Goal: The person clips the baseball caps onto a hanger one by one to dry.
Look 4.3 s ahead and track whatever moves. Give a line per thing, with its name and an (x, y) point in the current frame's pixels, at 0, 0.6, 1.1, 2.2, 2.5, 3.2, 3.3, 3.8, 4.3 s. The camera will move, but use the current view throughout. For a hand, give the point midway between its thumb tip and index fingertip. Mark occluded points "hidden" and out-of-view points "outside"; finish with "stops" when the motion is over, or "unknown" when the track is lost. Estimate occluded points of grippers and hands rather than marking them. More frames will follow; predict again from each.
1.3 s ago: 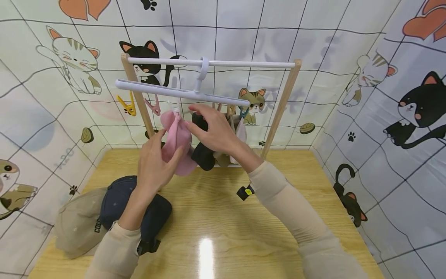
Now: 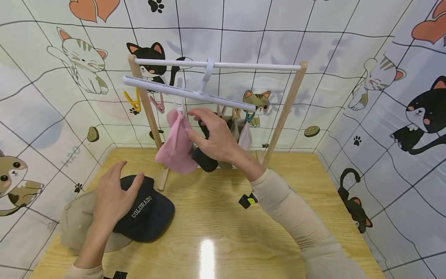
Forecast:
left hand: (136, 167) (120, 182) (119, 185) (120, 186) (121, 186) (124, 190) stops
right hand: (189, 122) (183, 123) (176, 120) (162, 116) (161, 114) (157, 110) (157, 110) (159, 105) (155, 100)

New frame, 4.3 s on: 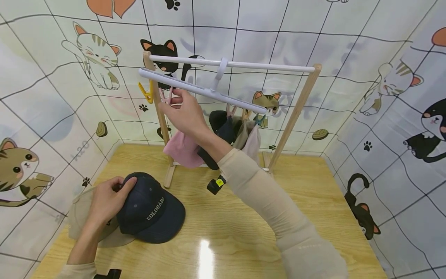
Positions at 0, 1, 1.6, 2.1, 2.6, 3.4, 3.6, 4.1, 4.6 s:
navy Colorado baseball cap: (148, 207) (151, 208) (151, 208) (151, 209) (153, 207) (161, 190) (164, 186) (180, 177) (186, 172)
white hanger with colored clips: (207, 93) (209, 93) (209, 94) (209, 94) (211, 95) (218, 96) (219, 96) (225, 95) (229, 96)
left hand: (134, 185) (136, 186) (136, 186) (137, 186) (143, 184) (154, 170) (159, 165) (176, 157) (187, 149)
right hand: (167, 98) (161, 92) (158, 93) (161, 92) (164, 99) (175, 110) (176, 111) (185, 114) (190, 116)

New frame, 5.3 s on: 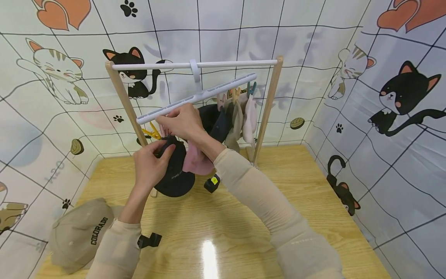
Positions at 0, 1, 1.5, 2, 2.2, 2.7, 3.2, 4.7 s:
navy Colorado baseball cap: (174, 170) (171, 171) (171, 170) (169, 172) (167, 172) (167, 173) (166, 169) (156, 157)
left hand: (174, 144) (172, 142) (172, 141) (170, 139) (168, 138) (167, 136) (166, 135) (149, 152)

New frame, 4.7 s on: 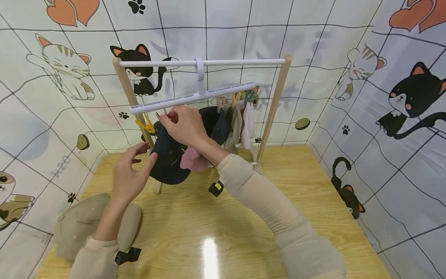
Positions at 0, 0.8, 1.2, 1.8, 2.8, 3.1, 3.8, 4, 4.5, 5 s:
khaki Colorado baseball cap: (85, 226) (85, 226) (85, 226) (85, 226) (98, 230) (98, 231) (101, 225) (98, 225) (94, 225) (91, 221)
left hand: (154, 149) (114, 167) (99, 175) (95, 186) (71, 214) (76, 214) (87, 202) (87, 200) stops
right hand: (165, 119) (166, 118) (165, 118) (166, 117) (165, 115) (164, 115) (147, 119) (143, 117) (139, 113) (136, 107)

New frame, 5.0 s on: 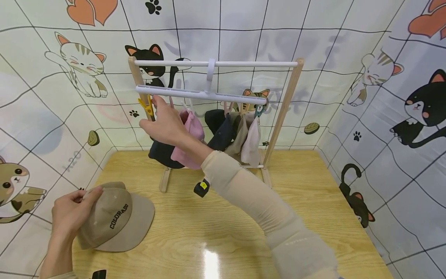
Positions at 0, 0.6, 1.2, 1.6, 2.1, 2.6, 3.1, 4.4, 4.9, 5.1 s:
khaki Colorado baseball cap: (114, 217) (117, 213) (124, 207) (128, 202) (130, 201) (136, 197) (142, 197) (164, 181) (168, 185) (168, 186)
white hanger with colored clips: (204, 95) (204, 96) (203, 96) (202, 97) (202, 97) (204, 98) (210, 97) stops
left hand: (99, 194) (104, 191) (109, 184) (116, 181) (119, 180) (126, 179) (134, 175) (162, 157) (170, 156) (171, 156)
right hand: (148, 106) (142, 107) (135, 106) (134, 106) (133, 107) (139, 112) (150, 119) (161, 126) (162, 131) (162, 133)

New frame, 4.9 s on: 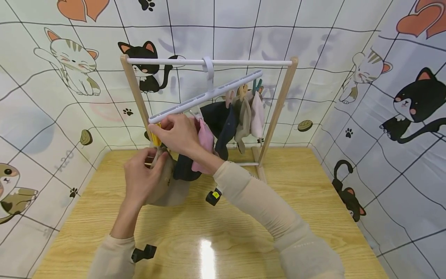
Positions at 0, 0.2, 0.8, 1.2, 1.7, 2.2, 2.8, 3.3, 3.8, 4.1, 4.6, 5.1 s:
khaki Colorado baseball cap: (164, 183) (164, 184) (164, 184) (165, 185) (167, 185) (168, 185) (168, 185) (170, 183) (166, 177) (165, 174) (161, 168) (157, 159)
left hand: (165, 154) (166, 155) (166, 152) (166, 152) (165, 151) (165, 150) (164, 150) (165, 149) (163, 143) (163, 141) (161, 139) (160, 131)
right hand: (157, 129) (157, 131) (158, 130) (160, 132) (163, 134) (165, 134) (165, 135) (164, 137) (170, 137) (186, 143) (205, 154) (221, 166)

